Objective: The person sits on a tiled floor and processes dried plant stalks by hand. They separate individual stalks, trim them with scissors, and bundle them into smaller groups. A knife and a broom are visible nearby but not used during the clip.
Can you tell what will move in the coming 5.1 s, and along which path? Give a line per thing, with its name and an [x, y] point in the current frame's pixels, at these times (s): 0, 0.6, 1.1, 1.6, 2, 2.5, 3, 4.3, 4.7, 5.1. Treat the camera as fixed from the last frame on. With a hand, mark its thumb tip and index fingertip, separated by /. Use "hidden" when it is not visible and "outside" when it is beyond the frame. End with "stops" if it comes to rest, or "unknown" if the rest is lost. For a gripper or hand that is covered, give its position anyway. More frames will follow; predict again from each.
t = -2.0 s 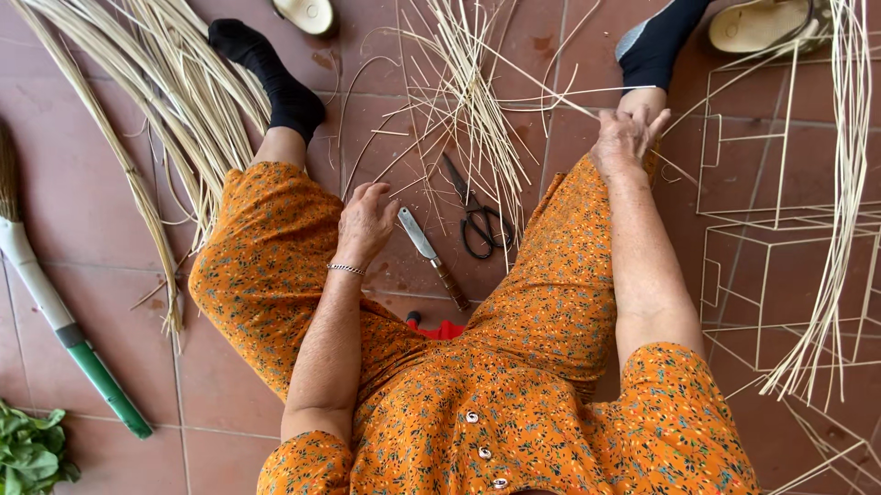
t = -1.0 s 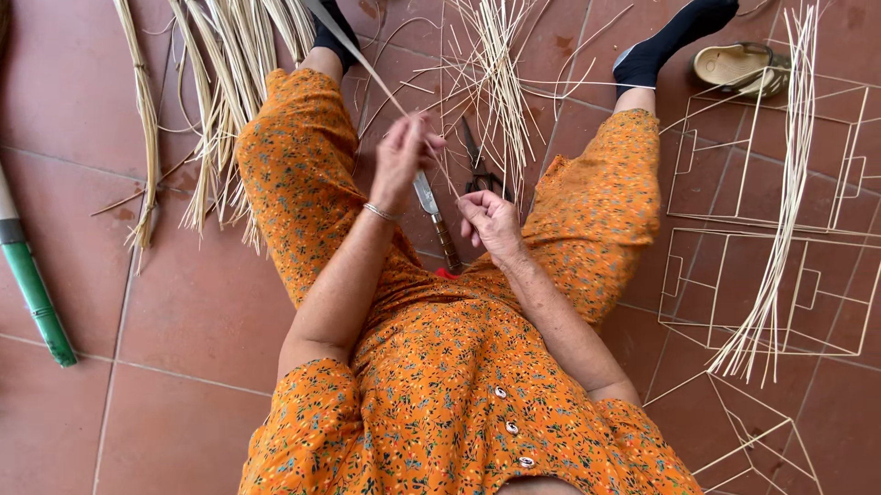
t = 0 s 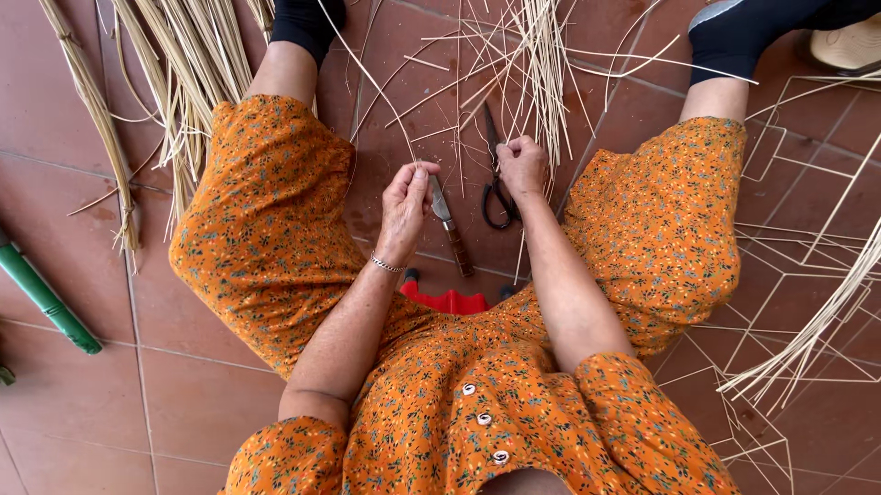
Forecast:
bundle of thin pale strips: hidden hidden hidden hidden hidden hidden hidden [469, 65] [468, 86] [478, 96]
long straight pale strip: hidden [491, 154] [560, 167] [822, 232] [855, 289] [821, 297] hidden hidden hidden hidden
left hand: [425, 169]/[438, 168] [469, 204]/[471, 200] [496, 212]/[499, 213] [490, 193]/[499, 193] [484, 194]/[492, 196] [481, 206]/[489, 205] [483, 197]/[490, 193] [471, 179]/[479, 171] [471, 183]/[479, 176] [471, 185]/[478, 180]
right hand: [497, 146]/[502, 150] [459, 252]/[466, 246] [493, 280]/[492, 280] [740, 334]/[747, 330] [803, 363]/[810, 360] [789, 371]/[792, 371] [771, 338]/[777, 340] [572, 120]/[584, 112] [572, 123]/[578, 117] [571, 137]/[564, 138]

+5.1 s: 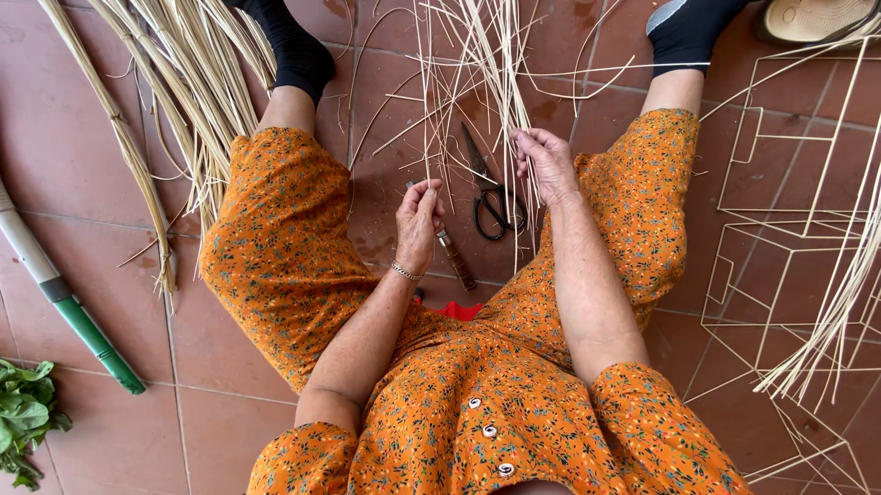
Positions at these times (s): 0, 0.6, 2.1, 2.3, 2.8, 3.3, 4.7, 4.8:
bundle of thin pale strips: [427, 110] [430, 113] [456, 150] [455, 145] [449, 156] [452, 148] [431, 94] [431, 92]
left hand: [432, 190]/[439, 185] [435, 191]/[442, 187] [462, 204]/[465, 198] [459, 197]/[464, 197] [453, 192]/[465, 194] [448, 189]/[457, 186] [451, 176]/[458, 176] [449, 174]/[455, 174]
right hand: [519, 134]/[515, 137] [522, 147]/[510, 151] [477, 186]/[471, 178] [469, 212]/[466, 205] [494, 208]/[473, 212] [474, 216]/[458, 222] [516, 67]/[520, 57] [526, 58]/[527, 54]

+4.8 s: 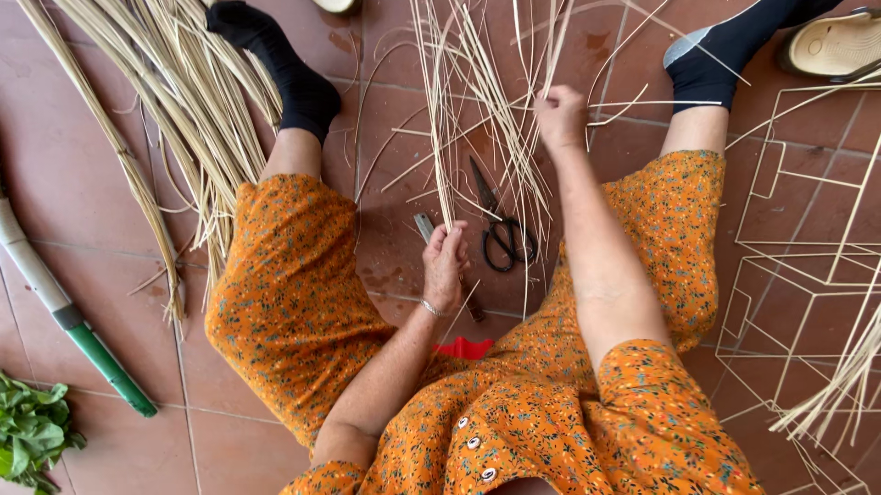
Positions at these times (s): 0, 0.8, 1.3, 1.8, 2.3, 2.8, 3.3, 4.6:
bundle of thin pale strips: [439, 144] [403, 176] [411, 186] [447, 200] [410, 177] [406, 139] [394, 158] [451, 197]
left hand: [457, 229]/[464, 228] [434, 238]/[449, 235] [437, 238]/[450, 235] [456, 238]/[471, 231] [440, 223]/[449, 218] [443, 211]/[454, 207] [436, 210]/[446, 204] [466, 246]/[471, 254]
right hand: [538, 100]/[539, 96] [477, 227]/[480, 215] [460, 262]/[460, 256] [464, 267]/[461, 267] [468, 276]/[466, 278] [652, 53]/[676, 6] [600, 89]/[593, 78] [506, 193]/[501, 171]

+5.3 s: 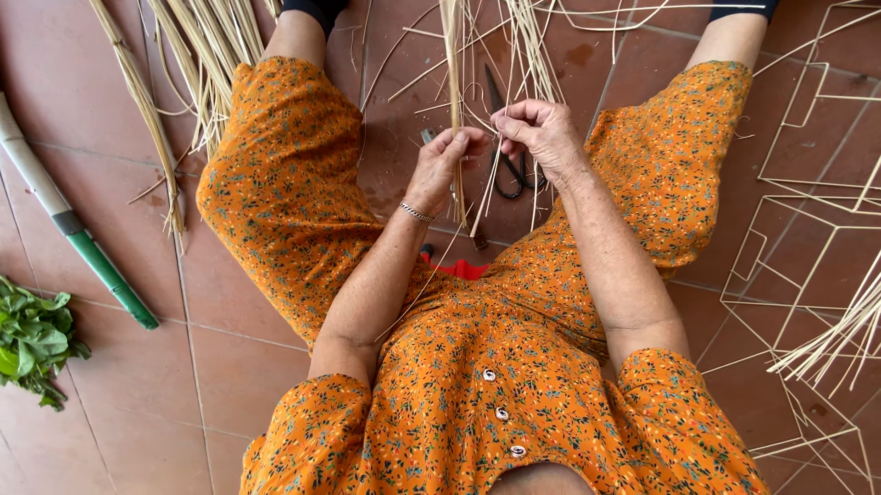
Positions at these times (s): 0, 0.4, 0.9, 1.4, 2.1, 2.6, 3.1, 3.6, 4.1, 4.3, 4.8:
bundle of thin pale strips: [456, 89] [459, 95] [410, 88] [401, 67] [388, 28] [391, 45] [378, 50] [371, 66] [371, 64] [371, 63] [388, 65]
loose bunch of thin pale strips: [534, 58] [534, 58] [534, 58] [534, 58] outside outside outside outside outside [682, 24] [678, 47]
left hand: [464, 130]/[481, 133] [466, 132]/[482, 130] [432, 109]/[448, 113] [436, 105]/[450, 107] [443, 107]/[460, 110] [441, 114]/[459, 119] [436, 118]/[451, 121] [423, 112]/[435, 113] [422, 107]/[435, 108] [424, 106]/[436, 108] [431, 108]/[444, 105]
right hand: [500, 118]/[498, 116] [470, 123]/[471, 120] [512, 142]/[484, 150] [520, 108]/[530, 101] [532, 43]/[541, 33] [555, 20]/[558, 21] outside outside [621, 52]/[619, 46] [601, 81]/[609, 82] [598, 97]/[602, 94]

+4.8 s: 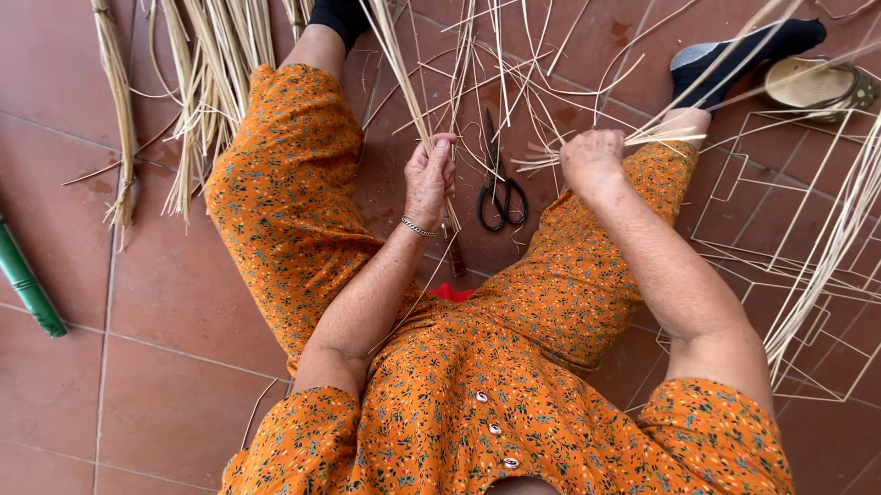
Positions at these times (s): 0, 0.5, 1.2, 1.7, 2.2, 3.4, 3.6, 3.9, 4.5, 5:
bundle of thin pale strips: [410, 96] [520, 103] [521, 111] [466, 114] [477, 110] [415, 77] [421, 78] [472, 75] [498, 109] [431, 109]
loose bunch of thin pale strips: [654, 131] [678, 133] [625, 82] hidden hidden hidden hidden hidden hidden hidden
thin curly pale strip: hidden hidden hidden hidden [504, 187] [588, 158] [586, 164] [531, 228] [674, 122] hidden
left hand: [443, 141]/[455, 142] [491, 164]/[497, 164] [506, 173]/[520, 163] [463, 130]/[479, 145] [474, 140]/[485, 157] [438, 124]/[453, 132] [447, 130]/[465, 128] [479, 147]/[497, 142] [483, 158]/[491, 168] [449, 127]/[462, 133]
right hand: [583, 160]/[586, 158] [592, 174]/[568, 168] [568, 150]/[565, 156] [498, 196]/[504, 179] [519, 205]/[514, 201] [626, 204]/[621, 200] [614, 232]/[603, 237] [584, 264]/[568, 272] [877, 138]/[817, 133] [574, 162]/[600, 142]

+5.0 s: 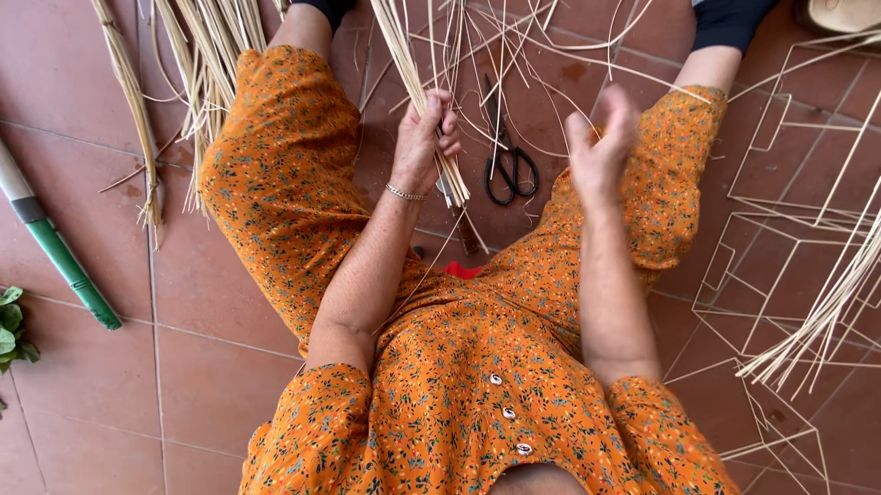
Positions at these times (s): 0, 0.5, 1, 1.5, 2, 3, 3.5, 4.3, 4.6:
black metal scissors: [501, 144] [501, 144] [501, 144] [501, 144] [501, 144] [501, 148] [495, 147] [534, 192] [624, 130]
bundle of thin pale strips: [412, 80] [415, 75] [437, 95] [449, 80] [548, 67] [476, 38] [407, 53] [437, 49] [459, 40]
left hand: [433, 97]/[448, 103] [440, 107]/[458, 102] [456, 113]/[476, 111] [467, 130]/[481, 148] [481, 163]/[488, 180] [436, 110]/[443, 109] [413, 91]/[420, 93] [431, 104]/[433, 103] [435, 119]/[438, 116]
right hand: [571, 121]/[598, 96] [485, 233]/[480, 228] [499, 194]/[492, 189] [513, 164]/[476, 166] [518, 115]/[521, 85] [505, 184]/[519, 163] [501, 184]/[513, 150] [520, 201]/[529, 197] [599, 160]/[611, 131]

